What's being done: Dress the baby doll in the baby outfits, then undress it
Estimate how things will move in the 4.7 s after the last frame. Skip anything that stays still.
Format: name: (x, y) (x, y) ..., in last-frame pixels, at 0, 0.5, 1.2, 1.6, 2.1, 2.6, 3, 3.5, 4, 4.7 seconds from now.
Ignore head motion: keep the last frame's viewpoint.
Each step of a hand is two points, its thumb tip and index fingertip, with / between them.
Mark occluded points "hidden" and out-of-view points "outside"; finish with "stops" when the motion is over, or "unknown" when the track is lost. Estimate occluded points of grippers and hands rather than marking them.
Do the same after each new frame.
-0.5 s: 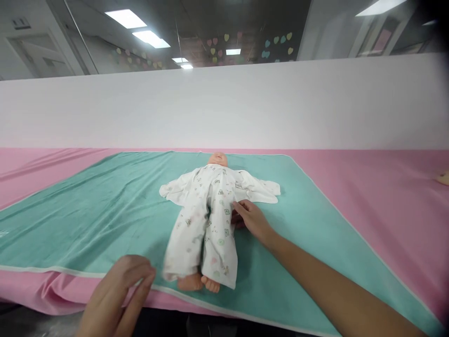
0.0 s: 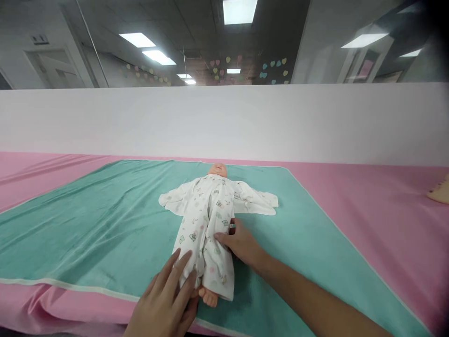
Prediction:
left hand: (189, 291)/(197, 271) (198, 285)/(205, 267) (179, 283)/(184, 259) (183, 291)/(192, 266) (182, 291)/(186, 258) (188, 277)/(198, 253) (181, 198)/(183, 194) (179, 189)/(179, 191) (180, 188)/(181, 190) (182, 187)/(185, 192)
right hand: (217, 234)/(224, 223) (227, 227)/(229, 217) (223, 233)/(224, 221) (222, 232)/(224, 221) (222, 232)/(224, 220) (223, 230)/(231, 205) (242, 206)/(245, 194) (262, 199)/(267, 207) (262, 202)/(267, 207) (267, 199)/(274, 196)

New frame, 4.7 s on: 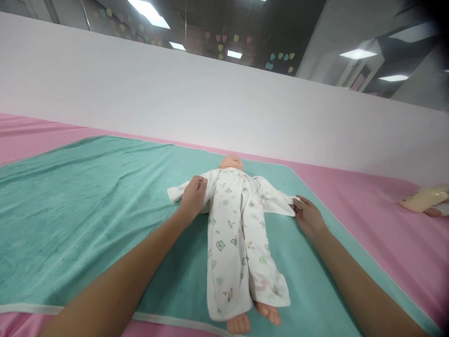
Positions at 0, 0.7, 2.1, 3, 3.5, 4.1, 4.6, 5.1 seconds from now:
white printed long-sleeve baby shirt: (232, 186) (229, 186) (224, 192) (233, 190) stops
left hand: (205, 180)/(206, 185) (194, 178)/(194, 181) (216, 181)/(215, 186) (229, 208)/(235, 208) (218, 196)/(214, 202) (240, 215)/(247, 214) (215, 186)/(215, 193) (222, 191)/(224, 189)
right hand: (292, 199)/(296, 196) (229, 176)/(225, 172) (221, 181)/(205, 162) (236, 172)/(229, 174) (252, 182)/(244, 183) (242, 180)/(238, 177) (231, 173)/(235, 174) (232, 169)/(238, 171)

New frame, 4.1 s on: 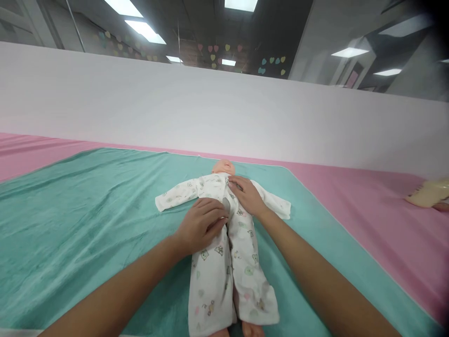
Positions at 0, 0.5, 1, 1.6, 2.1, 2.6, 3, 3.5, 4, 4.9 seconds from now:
left hand: (225, 221)/(233, 219) (202, 192)/(202, 199) (207, 197)/(209, 194) (218, 210)/(222, 198) (196, 213)/(197, 211) (200, 220)/(202, 224) (199, 218)/(188, 228) (199, 238)/(184, 255) (197, 204)/(185, 219) (202, 205)/(195, 219)
right hand: (230, 184)/(226, 181) (219, 178)/(224, 178) (221, 174)/(227, 175) (216, 191)/(210, 177) (227, 182)/(223, 177) (221, 201)/(206, 203) (230, 187)/(221, 183) (252, 176)/(244, 186) (264, 189)/(270, 193) (251, 173)/(251, 178)

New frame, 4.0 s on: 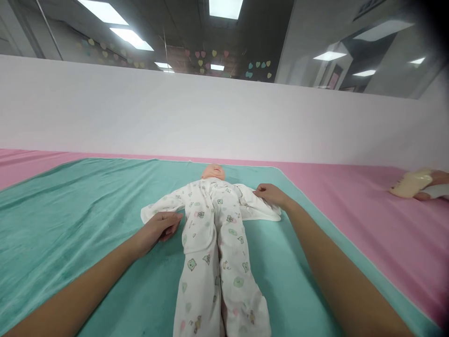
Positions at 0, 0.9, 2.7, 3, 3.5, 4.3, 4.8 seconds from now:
left hand: (183, 214)/(170, 232) (188, 216)/(181, 231) (207, 180)/(209, 182) (207, 174)/(209, 175) (210, 178)/(208, 177) (212, 181)/(207, 178) (208, 185)/(206, 176)
right hand: (253, 192)/(260, 196) (237, 179)/(238, 183) (213, 176)/(212, 182) (217, 174)/(215, 180) (215, 179)/(214, 181) (210, 189)/(207, 186) (213, 183)/(213, 182)

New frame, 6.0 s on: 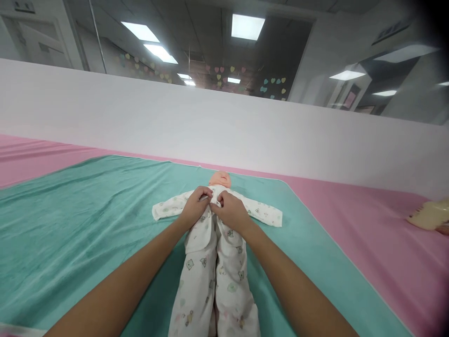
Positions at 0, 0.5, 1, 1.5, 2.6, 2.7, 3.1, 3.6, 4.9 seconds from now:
left hand: (210, 198)/(213, 198) (215, 203)/(214, 199) (218, 202)/(217, 204) (218, 199)/(218, 201) (217, 204)/(216, 198) (218, 203)/(217, 198) (216, 205)/(216, 205) (214, 223)/(214, 224) (216, 220)/(218, 225)
right hand: (215, 204)/(221, 205) (220, 203)/(223, 203) (221, 200)/(223, 202) (222, 205)/(222, 201) (219, 207)/(219, 201) (220, 204)/(219, 201) (220, 203)/(223, 205) (222, 227)/(230, 229) (218, 226)/(220, 222)

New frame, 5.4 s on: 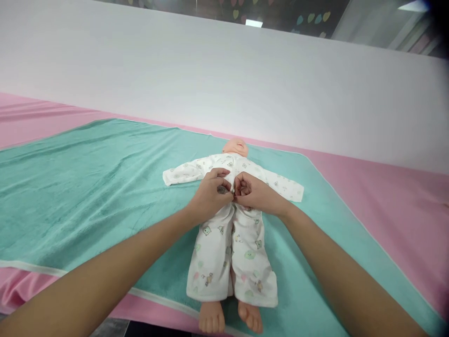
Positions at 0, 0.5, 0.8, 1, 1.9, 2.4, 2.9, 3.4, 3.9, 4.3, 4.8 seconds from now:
left hand: (229, 195)/(232, 196) (228, 192)/(233, 194) (230, 190)/(232, 192) (220, 181)/(221, 180) (164, 162)/(171, 157) (158, 165)/(162, 162) (190, 168)/(194, 160) (190, 171)/(196, 164) stops
right hand: (236, 200)/(238, 191) (234, 192)/(238, 190) (237, 186)/(241, 185) (240, 197)/(248, 199) (295, 187)/(302, 196) (313, 183)/(313, 189) (270, 186)/(269, 186) (244, 200)/(239, 186) (233, 163)/(225, 161) (235, 167)/(227, 164) (244, 189)/(239, 172)

